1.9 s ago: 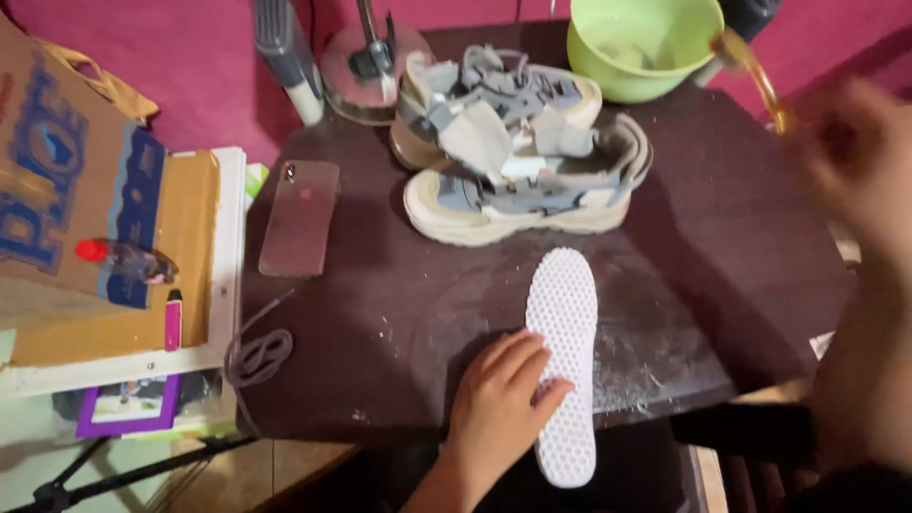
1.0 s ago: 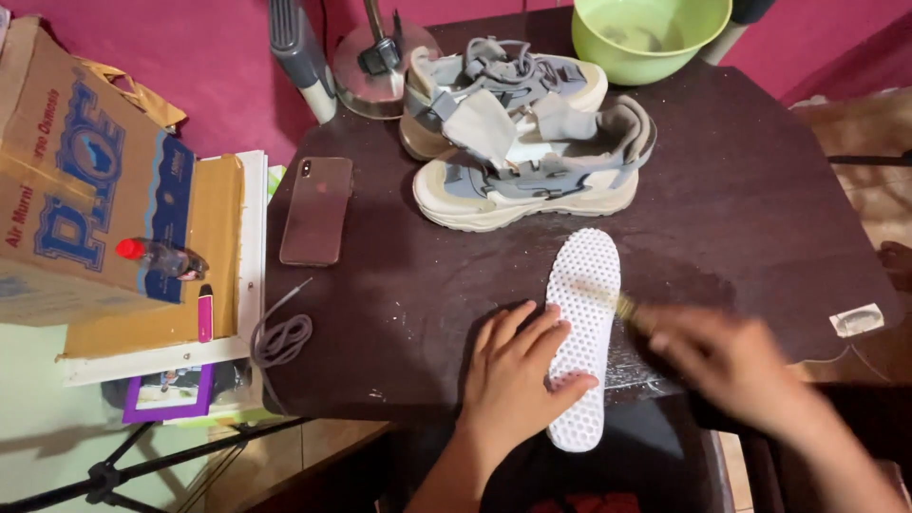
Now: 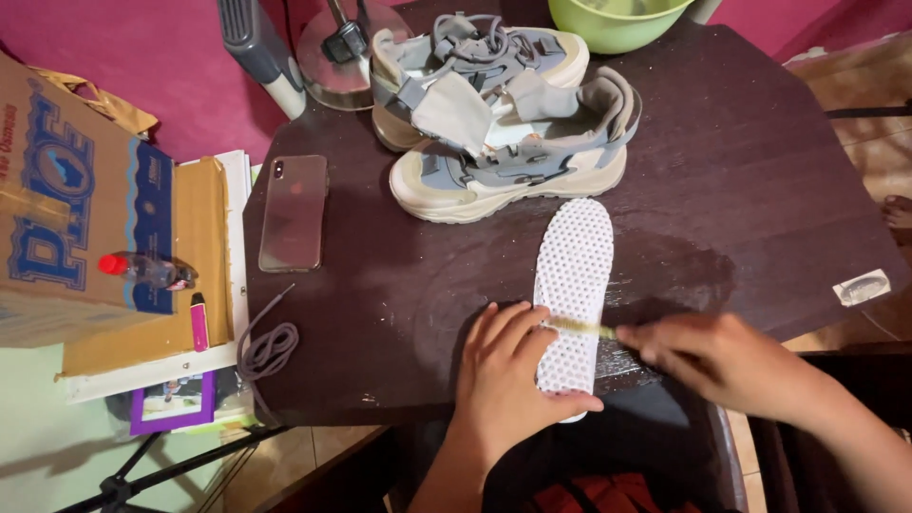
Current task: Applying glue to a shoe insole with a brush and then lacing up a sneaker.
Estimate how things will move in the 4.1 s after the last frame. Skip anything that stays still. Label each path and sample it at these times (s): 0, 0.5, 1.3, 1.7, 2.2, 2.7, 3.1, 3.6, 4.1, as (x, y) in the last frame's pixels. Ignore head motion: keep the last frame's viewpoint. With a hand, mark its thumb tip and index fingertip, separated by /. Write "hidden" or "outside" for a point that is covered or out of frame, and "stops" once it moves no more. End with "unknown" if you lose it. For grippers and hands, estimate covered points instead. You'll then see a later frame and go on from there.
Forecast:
yellow toothbrush: (610, 333) (634, 271) (604, 328) (591, 346) (616, 233) (620, 277) (618, 301) (628, 293) (648, 286)
left hand: (601, 404)/(554, 344) (581, 381)/(546, 330) (587, 381)/(545, 350) (584, 380)/(544, 363) (579, 377)/(548, 367) (576, 381)/(541, 387) (588, 405)/(541, 390) (588, 398)/(544, 390) (591, 407)/(542, 387)
right hand: (653, 363)/(641, 362) (668, 312)/(645, 279) (641, 362)/(608, 331) (638, 372)/(600, 348) (647, 259)/(628, 235) (655, 319)/(632, 292) (657, 343)/(630, 309) (669, 329)/(642, 301) (681, 332)/(662, 299)

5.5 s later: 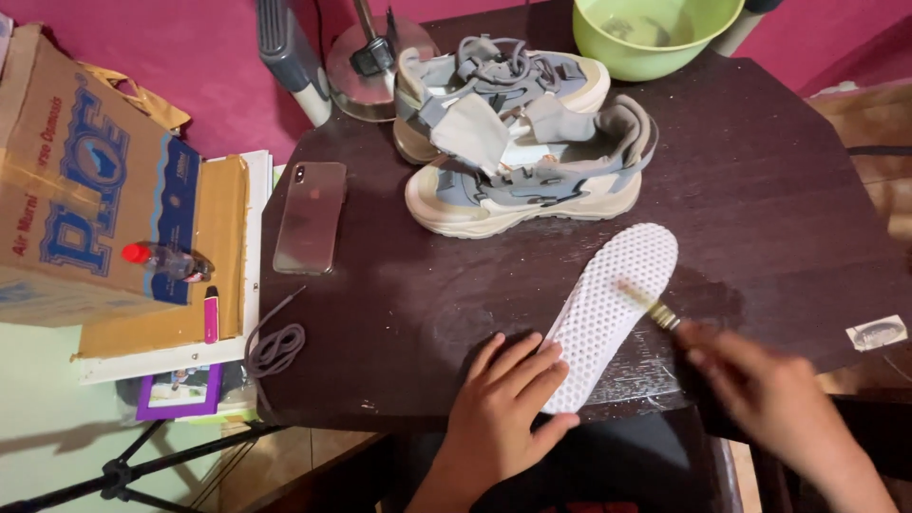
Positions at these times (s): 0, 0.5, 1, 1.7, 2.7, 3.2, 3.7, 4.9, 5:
white shoe insole: (606, 316) (620, 300) (618, 300) (619, 300) (614, 287) (614, 288) (612, 283) (599, 306) (599, 307)
yellow toothbrush: (668, 319) (604, 400) (658, 340) (627, 369) (603, 370) (651, 286) (626, 329) (630, 304) (642, 295)
left hand: (575, 416)/(566, 373) (572, 388)/(550, 342) (574, 386)/(551, 346) (574, 387)/(548, 343) (575, 374)/(566, 376) (578, 372)/(568, 367) (579, 370)/(567, 373) (595, 390)/(581, 354) (595, 392)/(581, 357)
right hand: (701, 373)/(684, 331) (637, 440)/(613, 410) (685, 399)/(671, 348) (661, 421)/(642, 376) (646, 417)/(617, 381) (691, 328)/(707, 308) (680, 379)/(635, 331) (665, 347)/(637, 315) (679, 340)/(652, 300)

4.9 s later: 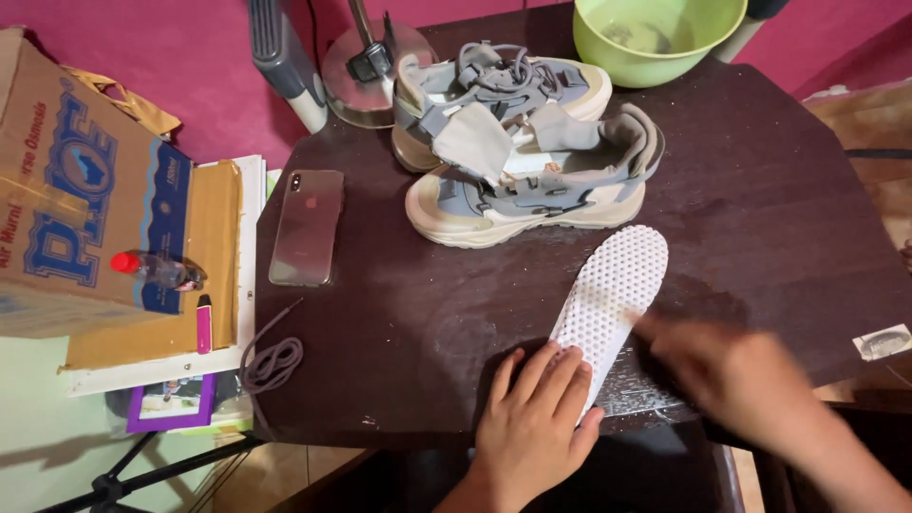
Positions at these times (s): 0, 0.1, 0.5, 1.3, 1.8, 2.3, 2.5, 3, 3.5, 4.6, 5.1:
white shoe insole: (603, 321) (603, 322) (603, 323) (602, 327) (601, 330) (602, 330) (601, 331) (601, 330) (602, 329) (617, 333) (597, 292)
yellow toothbrush: (633, 316) (645, 308) (674, 266) (669, 299) (683, 260) (685, 325) (674, 328) (705, 291) (635, 380) (654, 381) (673, 333)
left hand: (600, 408)/(585, 370) (600, 409)/(586, 374) (600, 406)/(586, 373) (598, 407)/(586, 379) (597, 408)/(584, 381) (597, 411)/(584, 382) (597, 412)/(584, 383) (597, 410)/(584, 383) (598, 409)/(584, 382) (596, 441)/(595, 391) (548, 373)/(546, 346)
right hand: (669, 361)/(641, 328) (683, 353)/(655, 312) (700, 308)/(691, 272) (705, 351)/(683, 307) (715, 301)/(702, 266) (738, 365)/(705, 328) (718, 374)/(689, 335) (740, 336)/(727, 300) (691, 421)/(651, 381) (694, 424)/(664, 378) (707, 379)/(690, 337)

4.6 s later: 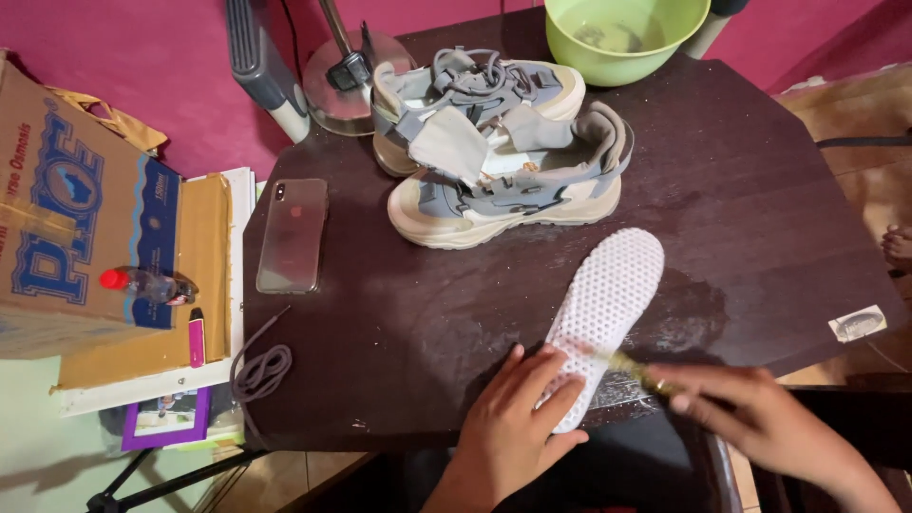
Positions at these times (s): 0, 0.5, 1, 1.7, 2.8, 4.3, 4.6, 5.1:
white shoe insole: (598, 325) (575, 286) (582, 302) (590, 311) (591, 319) stops
yellow toothbrush: (638, 372) (653, 323) (671, 296) (651, 342) (676, 287) (605, 365) (602, 366) (610, 338)
left hand: (582, 433)/(578, 383) (530, 367)/(527, 341) (567, 382)/(549, 350) (556, 388)/(552, 374) (551, 393)/(546, 382) (565, 387)/(517, 347) (572, 390)/(516, 349) (571, 391)/(521, 354)
right hand: (678, 412)/(648, 368) (688, 367)/(669, 326) (709, 351)/(695, 306) (693, 393)/(663, 348) (707, 341)/(691, 297) (626, 401)/(600, 377) (634, 405)/(600, 368) (646, 381)/(619, 341)

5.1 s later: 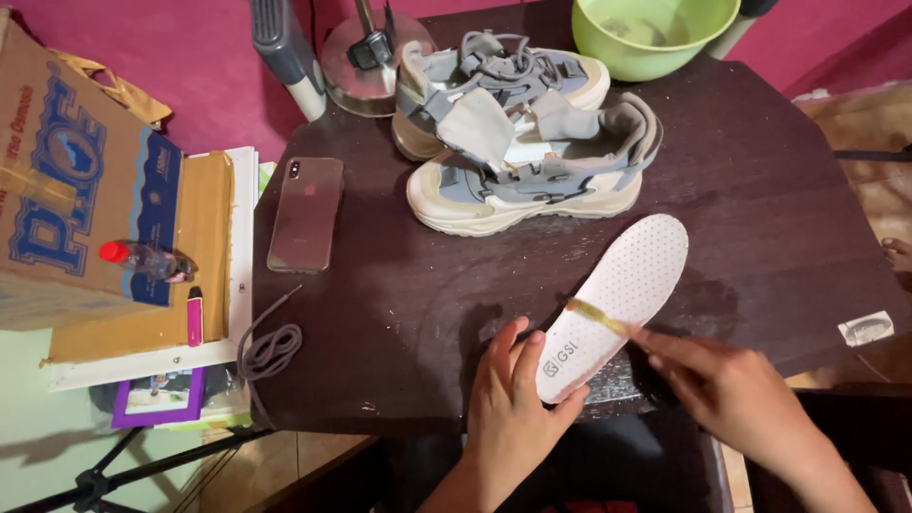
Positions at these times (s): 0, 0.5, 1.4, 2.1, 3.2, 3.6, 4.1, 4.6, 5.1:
yellow toothbrush: (621, 329) (671, 332) (670, 301) (654, 291) (608, 363) (584, 385) (605, 350) (624, 375) (607, 377)
left hand: (581, 379)/(537, 339) (582, 378)/(541, 334) (579, 376)/(562, 336) (579, 377)/(563, 336) (580, 376)/(535, 325) (577, 374)/(538, 325) stops
right hand: (655, 372)/(630, 332) (713, 387)/(692, 337) (706, 355)/(689, 313) (685, 336)/(664, 300) (637, 402)/(611, 381) (631, 413)/(577, 384) (654, 385)/(612, 352) (686, 416)/(637, 377) (663, 411)/(617, 376)

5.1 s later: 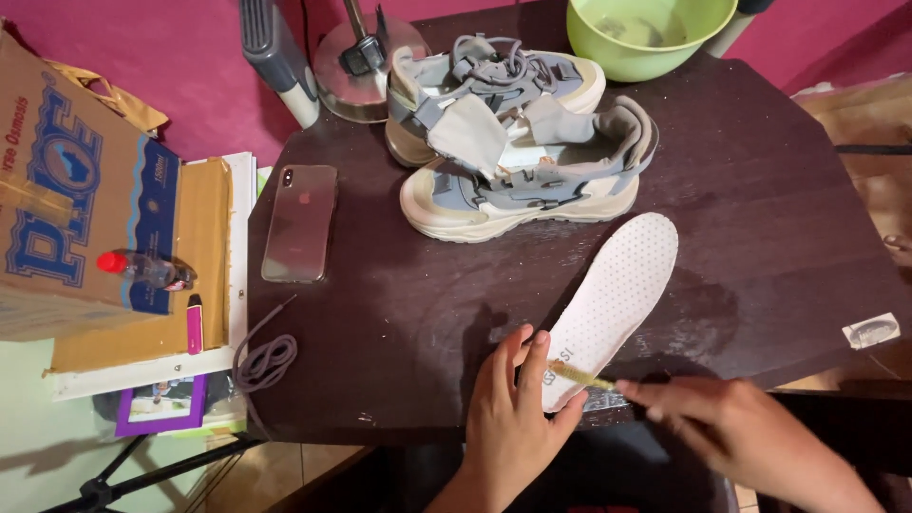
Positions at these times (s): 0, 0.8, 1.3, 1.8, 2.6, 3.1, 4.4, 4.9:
yellow toothbrush: (607, 385) (681, 271) (673, 267) (661, 276) (694, 267) (673, 236) (698, 314) (631, 379)
left hand: (583, 385)/(542, 335) (576, 388)/(570, 363) (578, 388)/(571, 362) (580, 386)/(574, 361) (577, 386)/(574, 361) (579, 385)/(577, 360) (576, 385)/(576, 364) (578, 385)/(577, 355)
right hand: (664, 420)/(617, 384) (712, 321)/(700, 282) (705, 313)/(686, 275) (698, 321)/(674, 283) (726, 308)/(710, 274) (701, 277)/(686, 244) (734, 374)/(722, 329) (683, 427)/(648, 384)

